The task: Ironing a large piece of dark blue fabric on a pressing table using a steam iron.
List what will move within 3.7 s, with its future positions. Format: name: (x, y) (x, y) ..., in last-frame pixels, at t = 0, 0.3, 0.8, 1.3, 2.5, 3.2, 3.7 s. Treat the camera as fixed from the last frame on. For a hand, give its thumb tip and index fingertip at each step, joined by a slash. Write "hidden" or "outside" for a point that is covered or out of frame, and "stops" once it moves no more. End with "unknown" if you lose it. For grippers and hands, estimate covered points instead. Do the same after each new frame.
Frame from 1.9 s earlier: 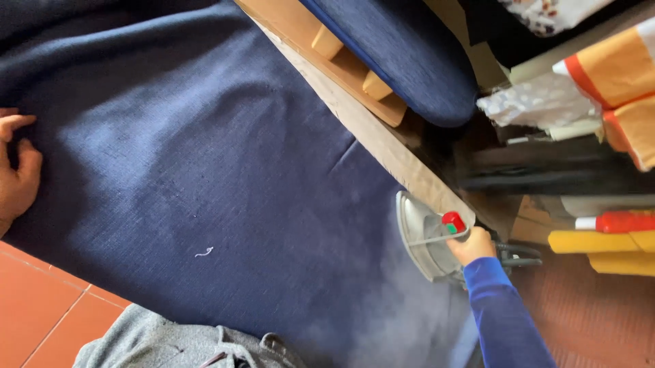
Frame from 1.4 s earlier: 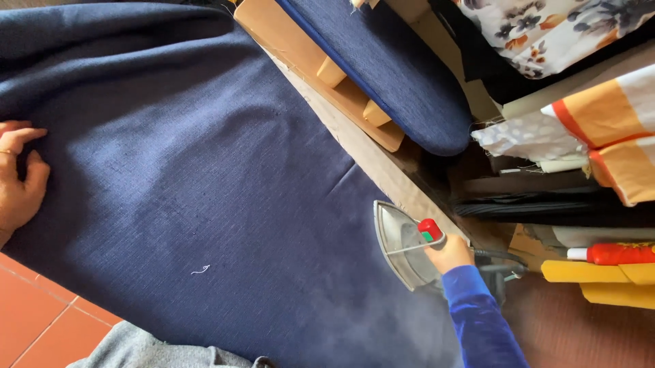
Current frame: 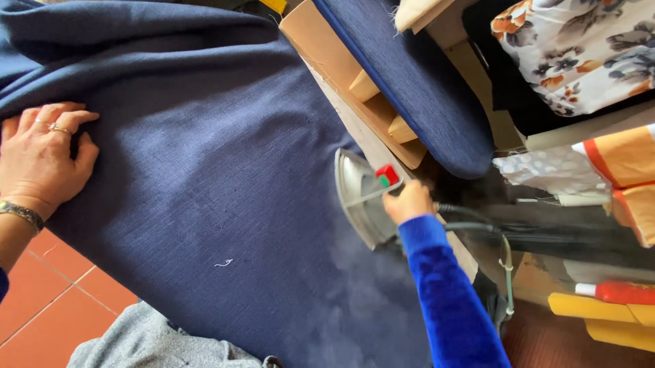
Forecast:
silver steam iron with red knob: (366, 199) (376, 182) (368, 209) (377, 187) (333, 163) (362, 171) (386, 220)
right hand: (386, 195)/(395, 194) (391, 176)/(404, 175) (382, 205)/(399, 204) (392, 183)/(402, 189) (347, 152)/(364, 157) (373, 162)/(387, 163) (400, 219)/(409, 223)

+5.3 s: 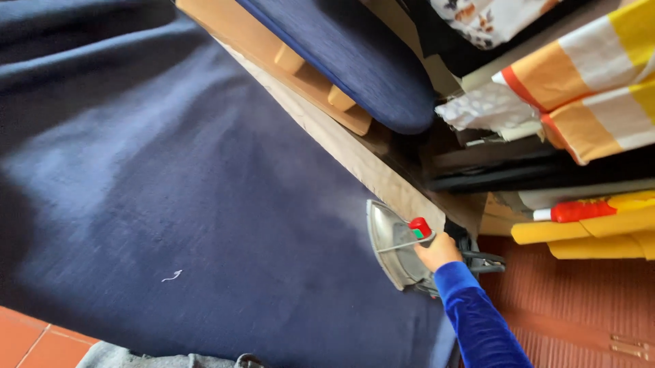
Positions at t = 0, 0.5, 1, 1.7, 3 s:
silver steam iron with red knob: (398, 247) (407, 257) (368, 216) (285, 137) (333, 187)
right hand: (419, 247)/(426, 246) (426, 259)/(432, 258) (389, 216)/(395, 217) (290, 120)/(312, 125) (363, 180)/(364, 177)

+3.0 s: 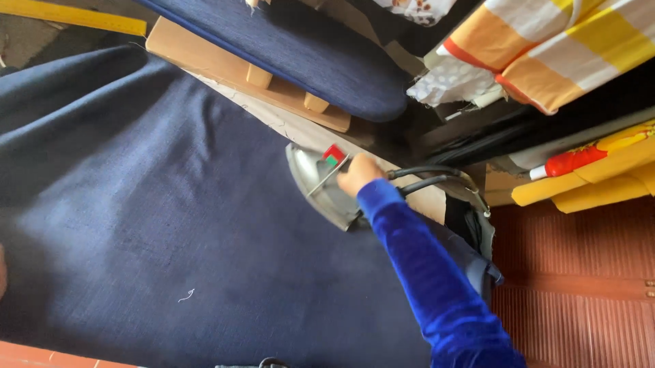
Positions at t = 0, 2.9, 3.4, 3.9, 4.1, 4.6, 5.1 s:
silver steam iron with red knob: (322, 186) (354, 286) (288, 290) (370, 308) (399, 315) (321, 291) (235, 206)
right hand: (348, 175)/(351, 172) (374, 293)/(381, 290) (309, 298)/(316, 292) (390, 312)/(396, 309) (415, 317)/(424, 323) (339, 292)/(346, 291) (245, 196)/(259, 193)

